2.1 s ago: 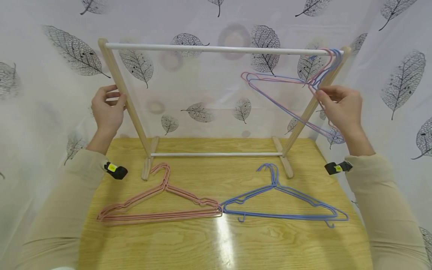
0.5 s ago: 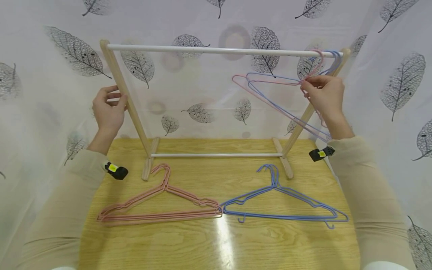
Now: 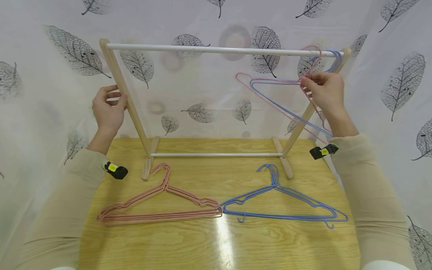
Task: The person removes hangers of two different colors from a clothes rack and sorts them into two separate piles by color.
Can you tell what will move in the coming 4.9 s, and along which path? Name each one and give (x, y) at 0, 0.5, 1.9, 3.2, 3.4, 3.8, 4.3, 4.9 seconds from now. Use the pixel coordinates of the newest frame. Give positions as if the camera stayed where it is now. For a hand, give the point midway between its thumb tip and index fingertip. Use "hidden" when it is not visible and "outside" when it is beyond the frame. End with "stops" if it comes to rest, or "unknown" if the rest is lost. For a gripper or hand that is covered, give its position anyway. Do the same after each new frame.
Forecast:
pink wire hanger: (293, 96) (290, 98) (215, 157) (165, 197) (166, 198) (164, 202) stops
right hand: (301, 78) (300, 79) (219, 142) (172, 179) (171, 179) (173, 174) (187, 159) (224, 135)

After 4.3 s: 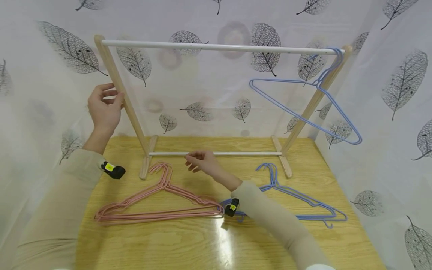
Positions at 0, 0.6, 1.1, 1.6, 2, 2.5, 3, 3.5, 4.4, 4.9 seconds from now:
blue wire hanger: (308, 101) (308, 101) (308, 101) (308, 101) (308, 101) (305, 99) (298, 99) (310, 92) (296, 157) (284, 190)
right hand: (185, 158) (223, 134) (282, 103) (324, 78) (330, 77) (318, 82) (306, 81) (323, 73) (302, 137) (289, 169)

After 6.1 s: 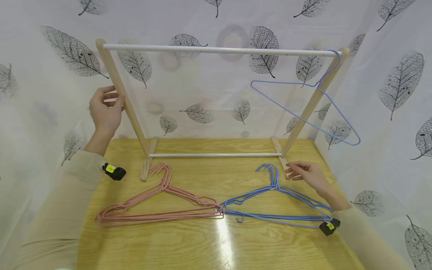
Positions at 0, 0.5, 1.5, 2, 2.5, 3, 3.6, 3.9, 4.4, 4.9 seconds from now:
blue wire hanger: (308, 103) (308, 103) (308, 103) (306, 103) (302, 101) (315, 100) (303, 142) (292, 162) (281, 190) (279, 203)
right hand: (288, 166) (307, 131) (336, 89) (317, 88) (312, 84) (329, 79) (311, 125) (298, 145) (285, 174) (280, 184)

